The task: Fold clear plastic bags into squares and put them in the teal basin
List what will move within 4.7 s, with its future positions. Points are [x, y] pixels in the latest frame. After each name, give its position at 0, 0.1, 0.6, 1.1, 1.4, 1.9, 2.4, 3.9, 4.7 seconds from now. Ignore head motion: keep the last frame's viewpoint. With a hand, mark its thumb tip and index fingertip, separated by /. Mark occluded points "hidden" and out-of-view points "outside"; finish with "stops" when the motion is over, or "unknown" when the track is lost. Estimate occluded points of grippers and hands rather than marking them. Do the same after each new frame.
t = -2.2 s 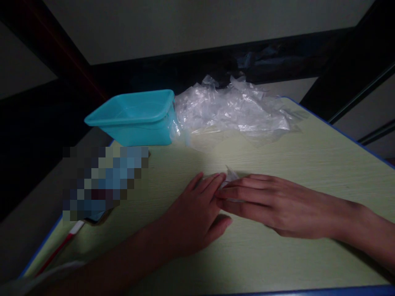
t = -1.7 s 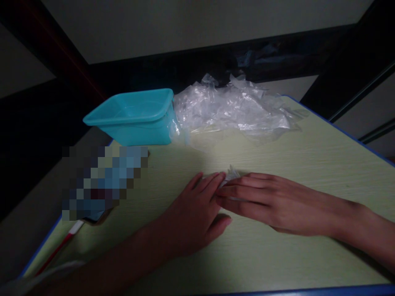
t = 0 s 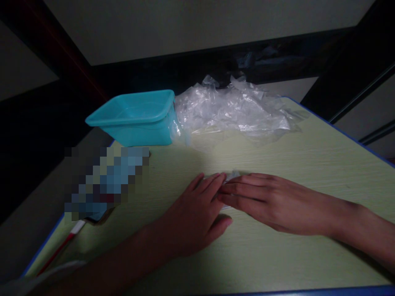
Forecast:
folded clear plastic bag: [227, 181] [227, 181] [227, 180] [227, 180] [227, 181] [227, 185] [226, 184] [228, 189] [220, 173]
left hand: [228, 218]/[228, 198] [228, 218]/[228, 198] [228, 218]/[228, 198] [229, 218]/[228, 198] [228, 218]/[228, 198] [229, 218]/[232, 196] [217, 196]/[229, 181] [222, 192]/[221, 201] [204, 178]/[205, 188]
right hand: [238, 205]/[217, 200] [238, 205]/[217, 200] [238, 205]/[217, 200] [238, 205]/[217, 200] [239, 206]/[217, 200] [239, 202]/[236, 202] [247, 191]/[239, 193] [231, 192]/[247, 190] [236, 177]/[236, 160]

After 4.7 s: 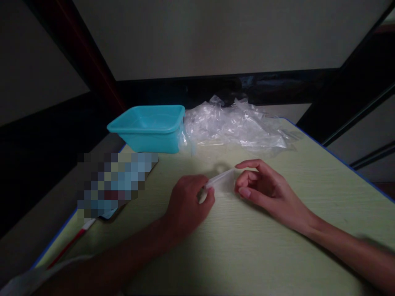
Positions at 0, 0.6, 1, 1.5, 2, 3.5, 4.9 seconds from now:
folded clear plastic bag: [222, 183] [228, 191] [231, 210] [233, 211] [228, 198] [144, 124] [129, 123]
left hand: [207, 186]/[208, 195] [225, 207]/[222, 177] [230, 203]/[218, 170] [230, 210]/[226, 183] [221, 191]/[216, 197] [133, 127]/[131, 129] [119, 126]/[116, 126]
right hand: [237, 187]/[237, 172] [241, 187]/[239, 187] [241, 202]/[243, 207] [243, 206]/[242, 212] [239, 194]/[235, 197] [179, 163]/[175, 158] [172, 165]/[169, 169]

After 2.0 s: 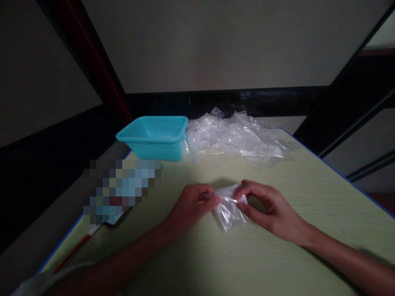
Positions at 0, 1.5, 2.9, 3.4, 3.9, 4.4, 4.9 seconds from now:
folded clear plastic bag: [228, 206] [146, 134] [132, 133] hidden hidden hidden hidden
teal plastic basin: [156, 137] [156, 137] [148, 139] [147, 138] [144, 137] [142, 137] [141, 136]
left hand: [222, 199]/[217, 204] [142, 137]/[140, 139] [128, 136]/[126, 136] unknown
right hand: [239, 202]/[235, 205] [183, 172]/[179, 167] [175, 173]/[172, 177] [178, 173]/[174, 175] [177, 174]/[171, 175] stops

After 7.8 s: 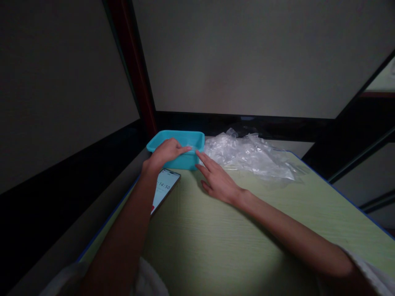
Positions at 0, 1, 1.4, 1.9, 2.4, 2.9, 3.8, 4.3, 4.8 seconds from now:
flat clear plastic bag: hidden [223, 171] [223, 171] [223, 171] [223, 171] [223, 171] [234, 181] [237, 192] [243, 216]
left hand: [191, 149]/[177, 157] [211, 159]/[211, 165] [273, 274]/[263, 274] outside outside [261, 247]/[265, 243] [227, 225]/[236, 202] [254, 255]/[252, 225] [252, 265]/[249, 271]
right hand: [204, 182]/[193, 168] [204, 186]/[195, 175] [205, 187]/[197, 178] [204, 188]/[197, 179] [240, 211]/[230, 200] [256, 202]/[255, 183] [243, 216]/[238, 190] [243, 221]/[234, 198] [250, 229]/[232, 220]

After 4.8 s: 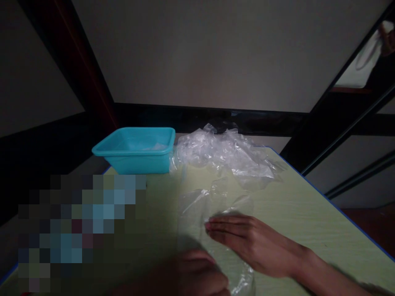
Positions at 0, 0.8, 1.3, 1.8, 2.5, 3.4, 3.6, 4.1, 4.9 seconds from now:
flat clear plastic bag: [215, 233] [215, 240] [217, 243] [218, 248] [218, 248] [217, 252] [218, 254] [221, 255] [221, 256]
left hand: outside [206, 289]/[209, 216] [199, 246]/[212, 224] [205, 273]/[213, 231] [197, 236]/[202, 208] [199, 242]/[209, 221] [199, 244]/[210, 222] [200, 253]/[213, 226] [207, 278]/[221, 240]
right hand: [225, 245]/[204, 236] [225, 252]/[211, 245] [221, 261]/[208, 254] [219, 270]/[206, 264] [221, 283]/[207, 283] [220, 229]/[211, 205] [220, 228]/[212, 200] [224, 215]/[217, 202] [221, 228]/[213, 201]

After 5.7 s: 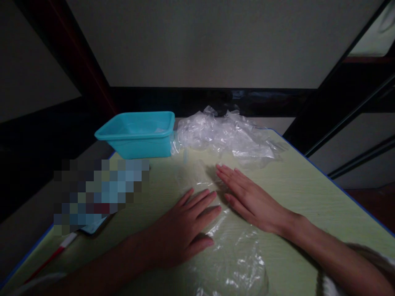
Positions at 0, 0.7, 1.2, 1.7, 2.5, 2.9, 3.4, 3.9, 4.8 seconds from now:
flat clear plastic bag: [222, 225] [222, 225] [222, 225] [222, 225] [222, 226] [222, 225] [221, 225] [220, 224] [218, 218]
left hand: [210, 241]/[221, 211] [209, 241]/[222, 211] [209, 241]/[221, 212] [209, 243]/[222, 211] [209, 243]/[222, 213] [212, 246]/[222, 211] [210, 247]/[220, 215] [214, 253]/[224, 218] [215, 231]/[215, 234]
right hand: [225, 196]/[213, 173] [222, 203]/[216, 176] [223, 195]/[219, 172] [222, 205]/[214, 178] [223, 192]/[217, 173] [222, 198]/[214, 177] [223, 194]/[217, 175] [222, 198]/[213, 177] [222, 199]/[213, 179]

